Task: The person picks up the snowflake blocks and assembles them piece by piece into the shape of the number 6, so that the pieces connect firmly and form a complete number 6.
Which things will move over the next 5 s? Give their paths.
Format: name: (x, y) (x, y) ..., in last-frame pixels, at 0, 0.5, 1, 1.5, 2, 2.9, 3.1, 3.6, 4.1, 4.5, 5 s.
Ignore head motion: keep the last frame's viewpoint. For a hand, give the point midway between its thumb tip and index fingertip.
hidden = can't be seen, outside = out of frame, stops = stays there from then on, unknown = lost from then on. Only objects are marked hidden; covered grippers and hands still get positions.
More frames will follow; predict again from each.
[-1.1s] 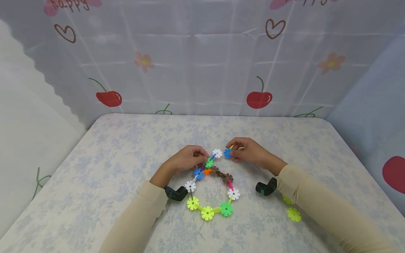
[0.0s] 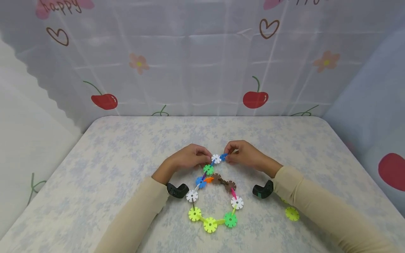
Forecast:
right hand: (227, 158) (226, 160) (224, 160) (223, 158) (229, 151) (235, 153) (232, 153) (227, 153) stops

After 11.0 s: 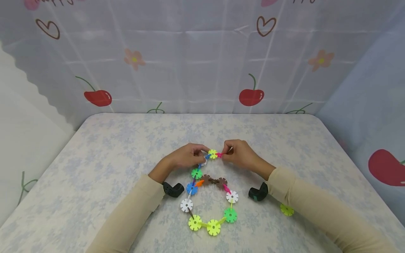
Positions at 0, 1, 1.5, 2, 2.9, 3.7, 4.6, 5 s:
yellow snowflake block: (282, 193) (282, 193) (285, 194) (288, 193) (259, 164) (222, 156) stops
right hand: (225, 157) (260, 175) (285, 195) (290, 194) (262, 162) (225, 154) stops

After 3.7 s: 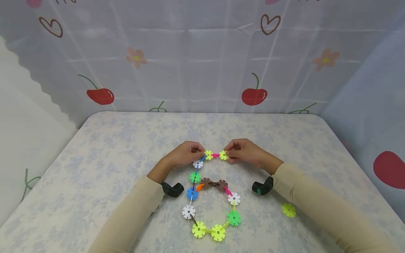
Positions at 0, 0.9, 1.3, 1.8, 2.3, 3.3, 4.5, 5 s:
yellow snowflake block: (289, 210) (289, 210) (289, 210) (289, 210) (289, 210) (289, 211) (232, 160) (229, 157)
right hand: (227, 153) (226, 154) (225, 154) (225, 155) (258, 165) (292, 209) (238, 162) (234, 161)

